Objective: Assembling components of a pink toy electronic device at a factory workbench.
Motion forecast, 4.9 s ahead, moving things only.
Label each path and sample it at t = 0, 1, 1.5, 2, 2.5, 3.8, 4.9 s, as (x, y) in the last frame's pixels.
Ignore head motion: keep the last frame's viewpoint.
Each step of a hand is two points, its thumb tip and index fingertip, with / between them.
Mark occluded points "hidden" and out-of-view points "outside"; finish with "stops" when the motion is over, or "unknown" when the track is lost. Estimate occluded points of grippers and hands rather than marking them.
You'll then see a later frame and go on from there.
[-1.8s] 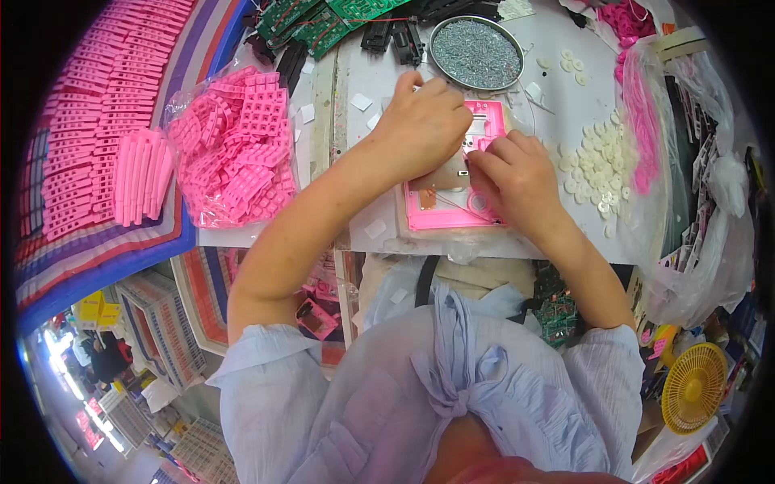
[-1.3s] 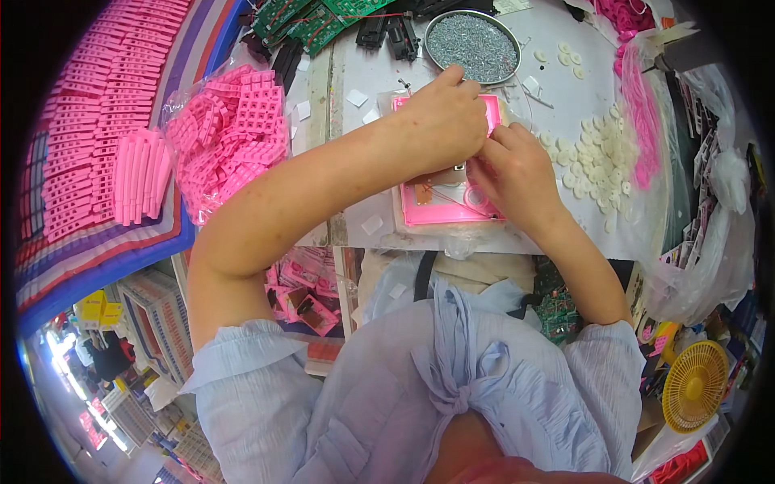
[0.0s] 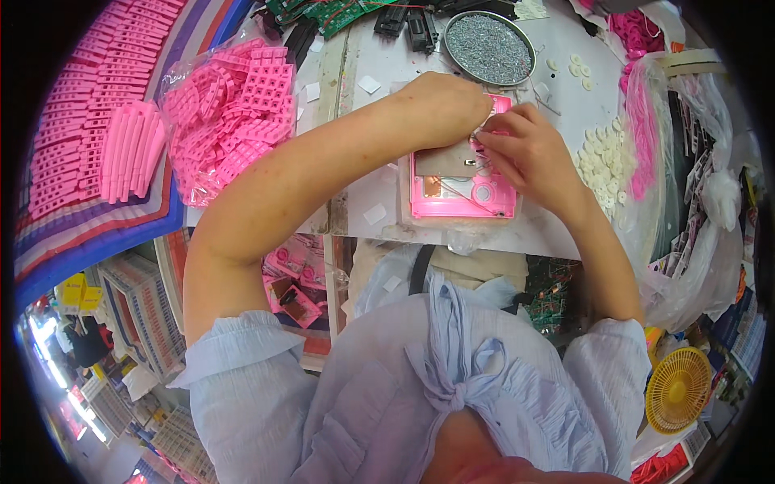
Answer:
black plastic motor module: hidden hidden hidden hidden hidden (486, 141) (456, 151)
tiny metal contact switch: hidden hidden hidden (447, 93) (456, 100) (443, 117) hidden
left hand: (458, 118)/(460, 114) (368, 5)/(353, 6) (413, 53)/(381, 56) (441, 103)/(438, 99) (449, 109)/(444, 106) (434, 125)/(434, 119) (443, 137)/(438, 132)
right hand: (491, 151)/(485, 138) (483, 157)/(479, 135) (494, 154)/(480, 131) (453, 98)/(454, 93) (473, 113)/(463, 93) (512, 161)/(514, 122) (492, 167)/(470, 136)

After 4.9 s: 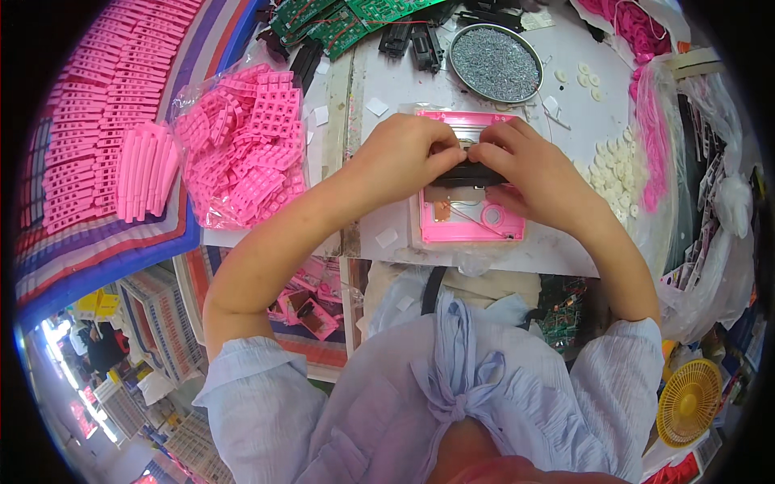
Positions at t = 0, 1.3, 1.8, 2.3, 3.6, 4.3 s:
black plastic motor module: (466, 173) (469, 169) (469, 169) (478, 166) (474, 164) (469, 127)
gray electric screwdriver: (672, 41) (672, 41) (642, 73) (669, 197) (603, 66) hidden
left hand: (452, 161)/(447, 154) (486, 63)/(483, 58) (497, 96)/(489, 90) (483, 191)/(478, 184) (466, 188)/(456, 149) (462, 181)/(446, 131)

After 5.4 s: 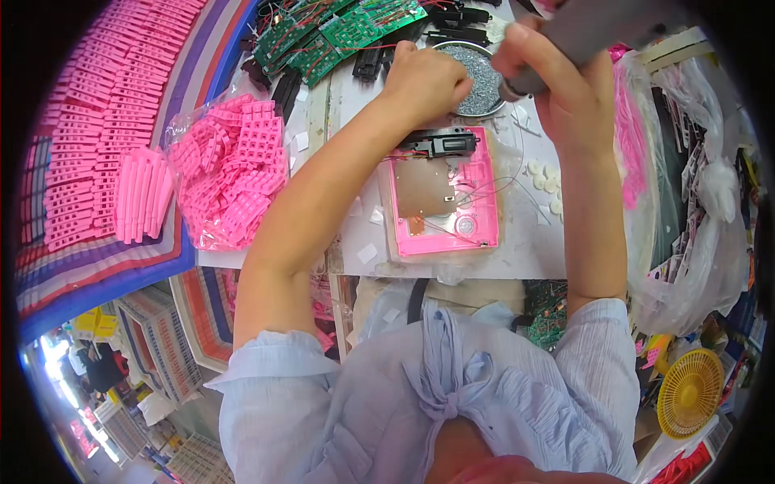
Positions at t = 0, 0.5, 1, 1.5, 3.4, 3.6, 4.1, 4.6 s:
gray electric screwdriver: (593, 34) (631, 125) (566, 74) (503, 24) (633, 9) stops
left hand: (462, 90)/(451, 90) (467, 168)/(463, 160) (457, 159)/(446, 138) (439, 161)/(441, 131) (434, 261)/(439, 218) (229, 100)/(205, 82) (136, 189)/(135, 182) (99, 166)/(108, 144)
right hand: (524, 28)/(501, 10) (545, 122)/(529, 68) (482, 83)/(485, 67) (491, 50)/(454, 24) (462, 184)/(461, 174) (496, 193)/(490, 169) (534, 206)/(529, 188) (667, 176)/(676, 173)

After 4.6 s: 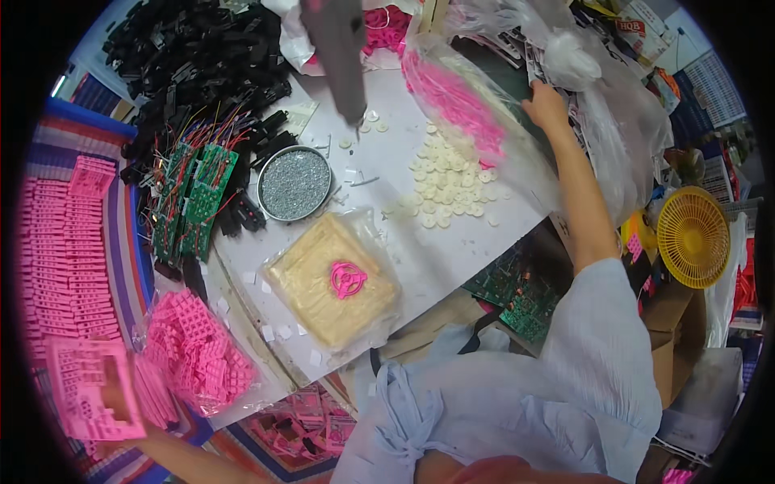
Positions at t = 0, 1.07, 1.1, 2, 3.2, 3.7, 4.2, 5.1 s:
pink toy panel with keypad holes: (94, 387) (278, 250) (278, 249) (291, 269) (281, 267) (287, 264) (292, 260) (326, 283)
Hello Kitty printed face card: hidden (281, 254) (279, 261) (290, 291) (286, 276) (292, 276) (299, 273) hidden
left hand: (101, 384)/(98, 364) (226, 306)/(250, 255) (231, 306)/(247, 259) (312, 287)/(224, 276) (238, 310)/(266, 309) (232, 292)/(268, 286) (238, 284)/(251, 282) (319, 330)/(316, 310)
right hand: (521, 98)/(527, 88) (336, 238)/(328, 222) (331, 250)/(324, 231) (321, 307)/(293, 250) (354, 301)/(327, 275) (354, 308)/(330, 281) (356, 286)/(336, 267) (358, 258)/(320, 241)

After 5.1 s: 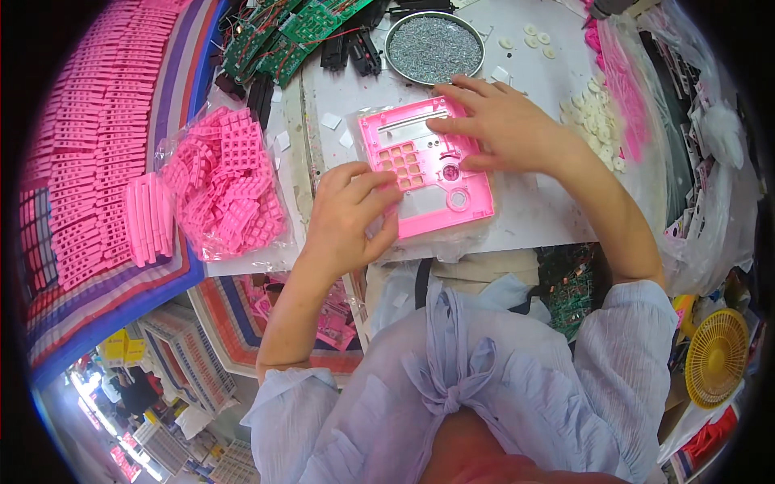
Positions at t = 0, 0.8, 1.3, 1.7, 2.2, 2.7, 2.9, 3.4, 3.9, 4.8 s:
gray electric screwdriver: (609, 6) (609, 6) (609, 6) (609, 6) (609, 6) (583, 7) (602, 71) (602, 139) (524, 141) hidden
small white plastic disc: hidden (514, 112) (454, 156) (453, 164) (451, 174) stops
left hand: (389, 214)/(399, 191) (442, 191)/(439, 175) (436, 164)/(436, 165) (401, 142)/(399, 144) (424, 58)/(427, 57) (453, 112)/(441, 105) (456, 183)/(455, 173) (468, 197)/(449, 173) (456, 201)/(447, 175) (367, 216)/(354, 212)
right hand: (466, 160)/(436, 121) (528, 108)/(516, 98) (466, 155)/(467, 148) (456, 165)/(457, 152) (491, 125)/(506, 97) (495, 30)/outside (503, 107)/(483, 19) (475, 164)/(480, 108) (444, 158)/(450, 130) (412, 219)/(397, 178)

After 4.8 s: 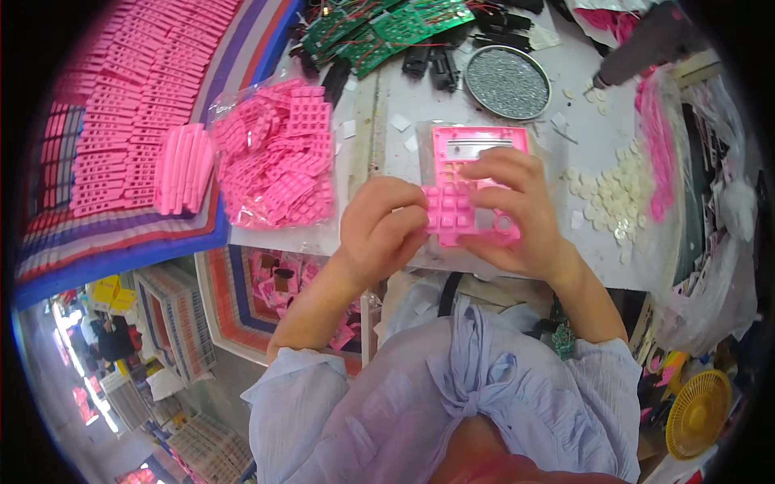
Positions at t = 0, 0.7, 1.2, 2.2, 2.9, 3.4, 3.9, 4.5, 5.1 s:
pink rubber keypad: (448, 209) (461, 180) (456, 183) (461, 176) (464, 184) stops
brown-backed circuit board with wires: hidden hidden hidden hidden (428, 98) (393, 166) (395, 161) (415, 180) (476, 271)
left hand: (426, 219)/(422, 211) (390, 123)/(377, 100) (383, 46)/(369, 39) (342, 10)/(330, 26) (417, 120)/(412, 116) (391, 180)/(394, 144) (373, 165)/(412, 148) (401, 183)/(422, 154) (465, 284)/(479, 265)
right hand: (469, 230)/(474, 190) (469, 182)/(490, 186) (469, 199)/(489, 170) (459, 261)/(452, 189) (472, 110)/(451, 93) (472, 117)/(452, 118) (451, 179)/(454, 194) (494, 164)/(484, 132) (605, 295)/(608, 239)

